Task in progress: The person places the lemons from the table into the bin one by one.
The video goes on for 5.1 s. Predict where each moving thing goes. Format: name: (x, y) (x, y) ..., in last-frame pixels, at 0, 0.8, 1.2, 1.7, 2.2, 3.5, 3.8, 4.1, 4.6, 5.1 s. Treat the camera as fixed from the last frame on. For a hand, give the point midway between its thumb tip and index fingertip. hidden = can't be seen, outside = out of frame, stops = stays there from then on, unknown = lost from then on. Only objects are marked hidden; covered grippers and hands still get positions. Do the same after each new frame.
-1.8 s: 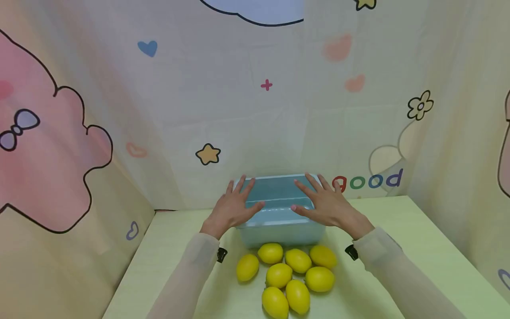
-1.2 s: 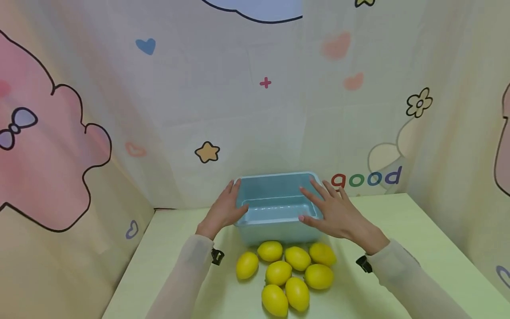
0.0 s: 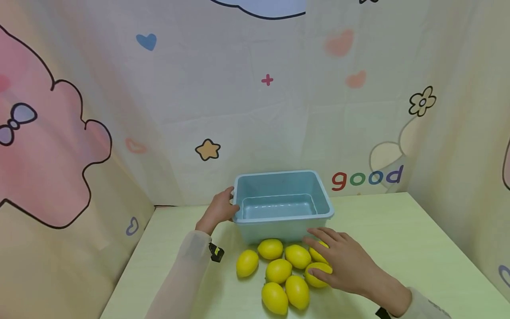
yellow lemon: (319, 275) (319, 275) (318, 276) (317, 284) (317, 285) (315, 241) (312, 227) (307, 216) (301, 200) (297, 186)
right hand: (305, 248) (312, 271) (310, 274) (308, 283) (310, 283) (305, 239) (301, 226) (297, 216) (291, 200) (289, 188)

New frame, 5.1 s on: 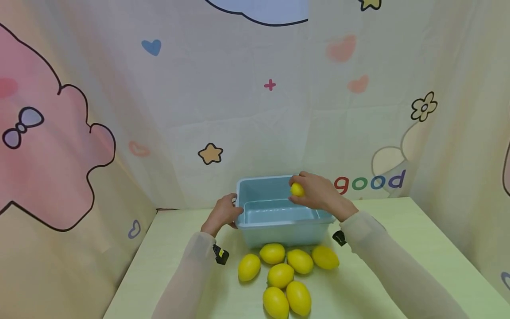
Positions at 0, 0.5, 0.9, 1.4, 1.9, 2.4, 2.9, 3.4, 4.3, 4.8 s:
yellow lemon: (300, 190) (299, 183) (290, 181) (290, 184) (292, 186) (302, 215) hidden hidden hidden hidden
right hand: (291, 192) (291, 186) (284, 184) (285, 188) (288, 189) (286, 188) (285, 185) (283, 185) (285, 202) (293, 216)

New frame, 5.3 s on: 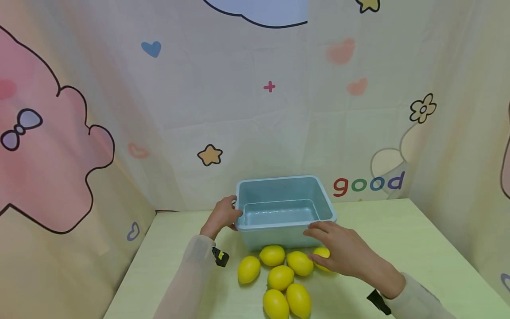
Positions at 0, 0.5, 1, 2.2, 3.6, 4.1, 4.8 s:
yellow lemon: (324, 259) (324, 259) (324, 259) (319, 259) (320, 257) (318, 252) (314, 230)
right hand: (305, 241) (314, 251) (315, 251) (311, 255) (312, 253) (309, 248) (304, 228)

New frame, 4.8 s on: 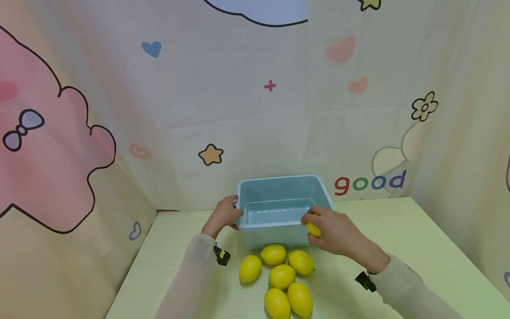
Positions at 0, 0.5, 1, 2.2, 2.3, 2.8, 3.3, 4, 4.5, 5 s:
yellow lemon: (315, 229) (309, 209) (302, 194) (291, 178) (290, 178) (289, 179) (287, 185) (286, 221) stops
right hand: (305, 227) (300, 209) (294, 195) (285, 181) (285, 180) (285, 182) (281, 190) (282, 195) (283, 191) (280, 191)

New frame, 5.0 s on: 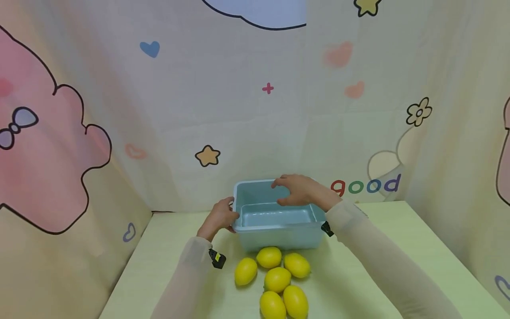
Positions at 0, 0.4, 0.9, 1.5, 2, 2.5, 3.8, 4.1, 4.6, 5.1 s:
right hand: (276, 193) (276, 195) (280, 204) (288, 222) (291, 240) (288, 254) (288, 261) stops

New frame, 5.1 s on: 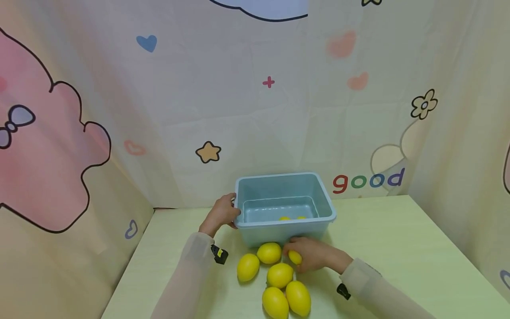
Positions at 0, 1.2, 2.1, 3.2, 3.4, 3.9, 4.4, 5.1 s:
yellow lemon: (296, 257) (290, 250) (288, 228) (287, 206) (286, 201) (284, 193) (285, 188) (284, 185)
right hand: (292, 255) (284, 249) (282, 230) (281, 207) (280, 203) (279, 196) (281, 191) (280, 190)

